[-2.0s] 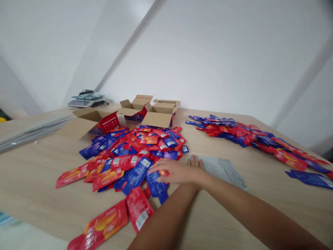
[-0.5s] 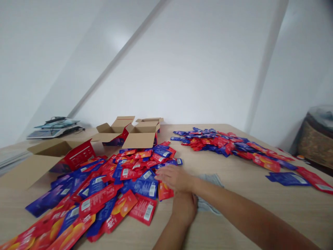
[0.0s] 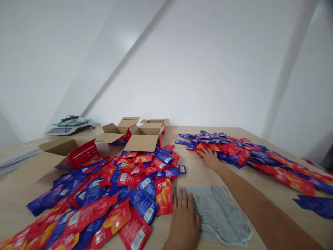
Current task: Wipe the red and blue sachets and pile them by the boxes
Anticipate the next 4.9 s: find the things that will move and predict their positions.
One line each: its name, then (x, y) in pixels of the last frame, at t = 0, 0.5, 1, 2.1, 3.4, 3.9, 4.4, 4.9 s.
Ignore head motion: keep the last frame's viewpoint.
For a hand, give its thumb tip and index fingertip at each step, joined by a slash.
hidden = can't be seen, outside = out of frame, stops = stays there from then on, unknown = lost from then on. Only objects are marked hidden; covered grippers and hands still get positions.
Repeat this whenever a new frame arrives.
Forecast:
gray cloth: (219, 212) (219, 212) (219, 212) (223, 226) (208, 210) (228, 207) (211, 214) (223, 204)
red sachet: hidden hidden hidden hidden (215, 210) (203, 219) (196, 190) (190, 208)
right hand: (206, 158)/(200, 151) (219, 160)/(213, 155) (251, 171)/(243, 164) unknown

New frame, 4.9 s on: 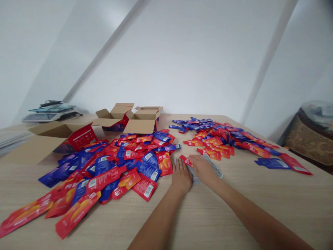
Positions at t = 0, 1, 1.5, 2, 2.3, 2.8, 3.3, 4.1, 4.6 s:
gray cloth: (207, 165) (195, 174) (202, 174) (203, 172) (203, 172) (212, 170) (199, 173) (198, 174) (211, 168)
red sachet: (187, 162) (195, 162) (172, 164) (147, 166) stops
red sachet: hidden hidden hidden (204, 150) (221, 152) (199, 170) (214, 163) (210, 165) (196, 169)
right hand: (194, 164)/(187, 158) (195, 170)/(193, 165) unknown

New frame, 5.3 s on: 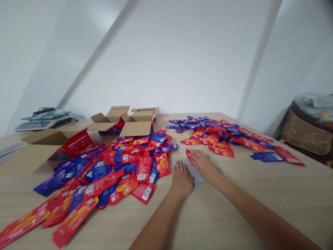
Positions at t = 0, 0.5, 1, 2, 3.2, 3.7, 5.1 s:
gray cloth: (197, 174) (207, 164) (199, 175) (204, 178) (203, 172) (207, 166) (196, 173)
red sachet: (191, 156) (185, 157) (188, 146) (109, 169) stops
red sachet: hidden hidden hidden (223, 150) hidden (189, 168) (202, 164)
left hand: (191, 175)/(185, 164) (191, 175)/(185, 164) (191, 176)/(185, 165) (183, 168)/(183, 163) (196, 176)/(191, 164) (190, 174)/(186, 162) (192, 174)/(186, 163)
right hand: (195, 160)/(188, 154) (192, 169)/(186, 162) (192, 151)/(191, 148) (207, 161)/(206, 161) unknown

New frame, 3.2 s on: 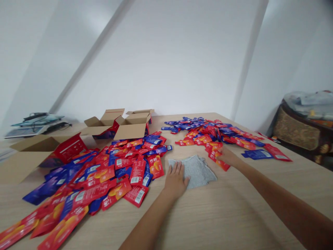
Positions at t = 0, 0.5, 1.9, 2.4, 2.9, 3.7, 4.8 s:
gray cloth: (196, 172) (199, 166) (189, 173) (197, 166) (189, 174) (197, 164) (191, 174)
red sachet: hidden (182, 168) (194, 165) (182, 172) (179, 153) (178, 160) (163, 168)
left hand: (189, 176)/(184, 165) (183, 174)/(179, 163) (185, 175)/(179, 164) (184, 177)/(180, 165) (186, 179)/(179, 167) (183, 175)/(179, 166) (181, 174)/(180, 165)

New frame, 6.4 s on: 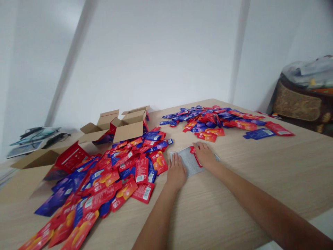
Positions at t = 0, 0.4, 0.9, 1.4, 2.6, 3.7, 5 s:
gray cloth: (190, 162) (190, 165) (200, 152) (191, 164) (195, 163) (193, 163) (192, 156)
red sachet: (197, 156) (191, 158) (188, 162) (197, 155) (189, 136) hidden (141, 156)
red sachet: hidden hidden hidden hidden (205, 137) hidden (191, 158)
left hand: (183, 166)/(180, 157) (184, 167)/(181, 156) (184, 166)/(181, 156) (185, 166)/(186, 157) (182, 170)/(186, 167) (187, 167)/(183, 157) (188, 166)/(180, 155)
right hand: (198, 151)/(192, 144) (192, 146)/(188, 138) (188, 159)/(187, 150) (197, 149)/(196, 138) (191, 143)/(184, 140) unknown

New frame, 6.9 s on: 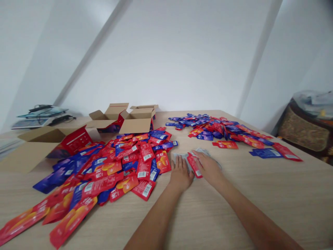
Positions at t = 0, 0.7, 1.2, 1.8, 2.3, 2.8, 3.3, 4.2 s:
gray cloth: (200, 156) (196, 165) (196, 167) (199, 157) (197, 167) (199, 164) (199, 164) (195, 166)
red sachet: (195, 165) (186, 151) (191, 143) (195, 166) (204, 157) (145, 147) stops
red sachet: (226, 144) (226, 144) (226, 144) (226, 144) (226, 144) (226, 144) (224, 145) (202, 157)
left hand: (193, 171)/(185, 159) (191, 175)/(192, 174) (192, 175)/(189, 164) (191, 170)/(187, 160) stops
right hand: (198, 159)/(193, 150) (191, 155)/(184, 149) (194, 151)/(185, 145) (198, 173)/(192, 164) (203, 157)/(199, 152) (195, 133)/(191, 132) (228, 147)/(225, 143) (202, 160)/(202, 153)

